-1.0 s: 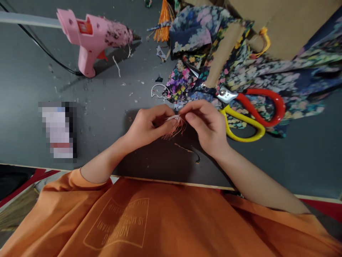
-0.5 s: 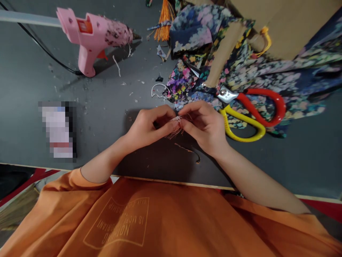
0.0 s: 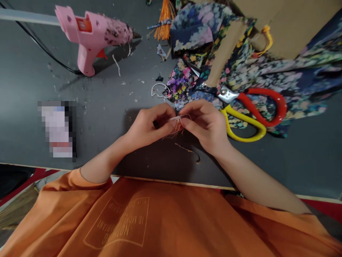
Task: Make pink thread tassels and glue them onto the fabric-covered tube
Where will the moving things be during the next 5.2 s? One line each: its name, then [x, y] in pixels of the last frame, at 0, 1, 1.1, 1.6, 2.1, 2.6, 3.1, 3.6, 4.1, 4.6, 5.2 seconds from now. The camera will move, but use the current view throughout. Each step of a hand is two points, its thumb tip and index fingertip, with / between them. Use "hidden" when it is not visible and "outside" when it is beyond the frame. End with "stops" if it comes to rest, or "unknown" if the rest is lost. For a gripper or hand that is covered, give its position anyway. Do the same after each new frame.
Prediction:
left hand: [179, 122]/[173, 123] [179, 116]/[170, 125] [178, 114]/[170, 125] [173, 117]/[174, 121] [181, 131]/[185, 111] [180, 116]/[174, 117] [181, 118]/[176, 117] [177, 124]/[179, 117] [179, 121]/[176, 119] [178, 126]/[177, 121] [185, 133]/[178, 118]
right hand: [181, 119]/[181, 115] [178, 121]/[181, 114] [179, 121]/[181, 115] [187, 116]/[184, 117] [186, 125]/[181, 128] [185, 124]/[185, 116] [181, 121]/[180, 121] [181, 121]/[180, 117] [183, 120]/[182, 119] [180, 124]/[179, 122] [181, 124]/[177, 127]

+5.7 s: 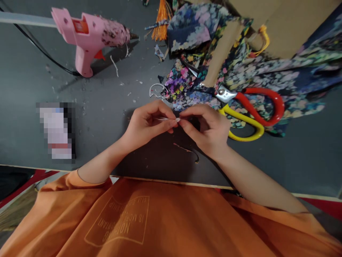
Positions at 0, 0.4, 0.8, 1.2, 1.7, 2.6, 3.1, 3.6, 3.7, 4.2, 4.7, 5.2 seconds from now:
left hand: [179, 123]/[173, 122] [177, 120]/[170, 119] [171, 113]/[171, 113] [176, 120]/[173, 118] [177, 122]/[175, 118] [174, 120]/[172, 119] [176, 125]/[179, 119] [177, 124]/[175, 115] [177, 123]/[175, 116] [176, 122]/[171, 121] [174, 120]/[170, 120] [176, 124]/[173, 117]
right hand: [180, 121]/[179, 117] [182, 120]/[181, 122] [178, 122]/[177, 121] [176, 123]/[178, 122] [182, 119]/[180, 125] [181, 120]/[177, 124] stops

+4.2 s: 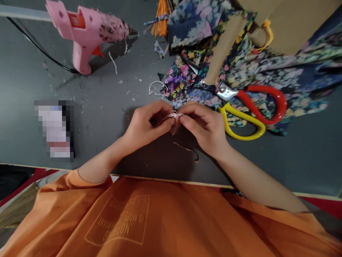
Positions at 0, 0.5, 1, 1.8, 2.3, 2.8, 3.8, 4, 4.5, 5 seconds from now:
left hand: [176, 120]/[171, 120] [174, 118]/[170, 119] [176, 122]/[173, 115] [175, 121]/[175, 116] [179, 121]/[174, 114] [179, 120]/[172, 113] [181, 122]/[170, 114] [181, 120]/[173, 115] stops
right hand: [179, 116]/[176, 122] [177, 119]/[177, 123] [179, 117]/[177, 122] [177, 118]/[177, 124] [170, 126]/[176, 120] [172, 124]/[175, 112] [178, 118]/[180, 123] [179, 117]/[179, 123] [180, 116]/[179, 119] [183, 118]/[179, 121]

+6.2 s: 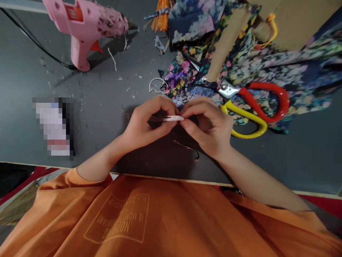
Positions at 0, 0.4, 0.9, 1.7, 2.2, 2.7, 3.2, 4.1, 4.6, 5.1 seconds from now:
left hand: [178, 123]/[173, 119] [180, 116]/[174, 109] [177, 116]/[175, 112] [179, 123]/[176, 117] [182, 125]/[175, 125] [179, 123]/[176, 125] [179, 121]/[175, 124] [177, 122]/[174, 126] [177, 111]/[172, 129] [183, 118]/[171, 130]
right hand: [180, 120]/[181, 121] [181, 116]/[180, 109] [172, 127]/[177, 120] [174, 123]/[177, 125] [174, 125]/[177, 127] [176, 122]/[179, 127] [171, 129]/[178, 127] [178, 123]/[182, 118] [179, 125]/[180, 121] [179, 126]/[179, 122]

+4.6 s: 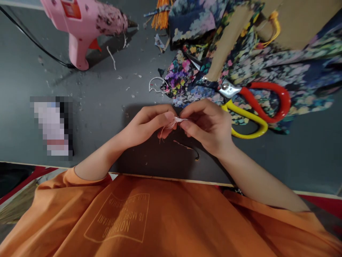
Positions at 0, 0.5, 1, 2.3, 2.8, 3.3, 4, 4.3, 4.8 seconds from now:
left hand: [177, 111]/[172, 130] [183, 118]/[171, 130] [183, 121]/[173, 131] [174, 121]/[178, 131] [179, 123]/[171, 136] [179, 125]/[176, 131] [178, 114]/[179, 125] [182, 128]/[178, 126] [180, 123]/[176, 128]
right hand: [179, 125]/[180, 121] [179, 126]/[179, 122] [178, 126]/[178, 123] [182, 124]/[182, 124] [181, 126]/[178, 126] [182, 123]/[179, 123] [178, 126]/[180, 110] [179, 123]/[180, 113] [179, 124]/[180, 118]

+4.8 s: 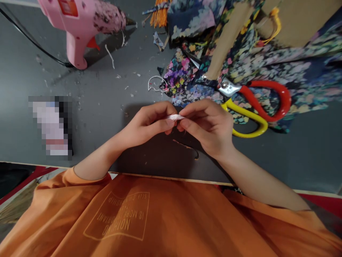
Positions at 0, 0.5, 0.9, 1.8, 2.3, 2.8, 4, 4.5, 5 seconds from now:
pink thread tassel: [175, 118] [177, 120] [177, 121] [178, 121] [177, 119] [179, 119] [181, 127] [171, 125] [171, 125]
left hand: [179, 122]/[175, 127] [181, 117]/[174, 131] [181, 119]/[174, 130] [182, 117]/[173, 131] [175, 111]/[171, 126] [177, 113]/[172, 128] [183, 128]/[177, 139] [179, 116]/[172, 129] [179, 115]/[173, 129]
right hand: [178, 123]/[179, 117] [179, 124]/[175, 120] [177, 125]/[178, 122] [177, 126]/[176, 118] [176, 125]/[176, 114] [179, 125]/[176, 116] [184, 125]/[181, 125] [190, 114]/[179, 109] [184, 119]/[178, 114]

